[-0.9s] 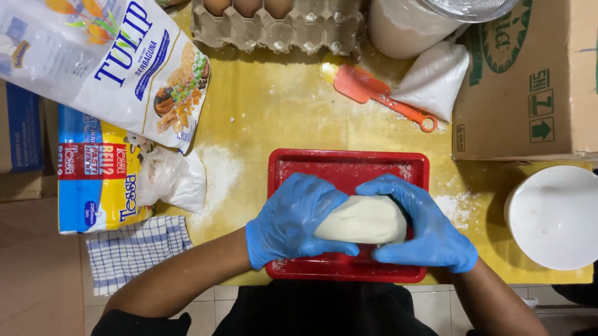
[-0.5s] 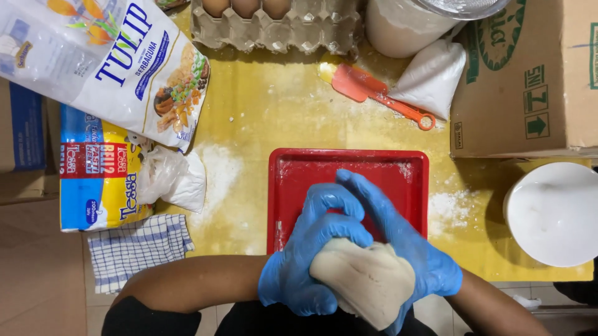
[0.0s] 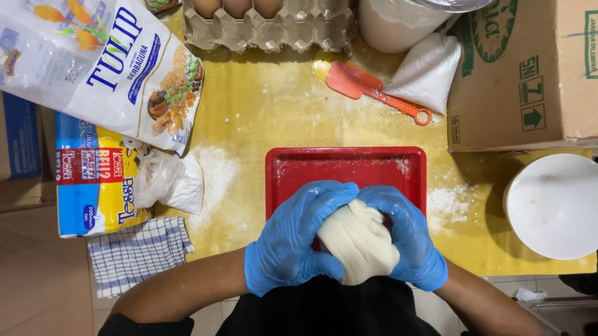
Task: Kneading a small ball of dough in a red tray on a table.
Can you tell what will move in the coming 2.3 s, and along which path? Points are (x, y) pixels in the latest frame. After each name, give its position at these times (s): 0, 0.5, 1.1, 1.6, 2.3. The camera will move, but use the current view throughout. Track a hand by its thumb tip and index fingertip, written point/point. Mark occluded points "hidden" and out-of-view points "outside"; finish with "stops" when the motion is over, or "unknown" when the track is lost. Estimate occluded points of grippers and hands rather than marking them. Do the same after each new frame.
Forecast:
ball of white dough: (358, 241) (347, 224) (348, 213) (352, 209) (351, 206)
left hand: (339, 271)/(345, 193) (347, 264)/(353, 198) (335, 225)/(339, 215) (326, 220)/(329, 213) (339, 226)/(333, 187)
right hand: (352, 242)/(363, 217) (336, 255)/(355, 203) (356, 226)/(355, 214) (373, 228)/(379, 214) (364, 233)/(368, 171)

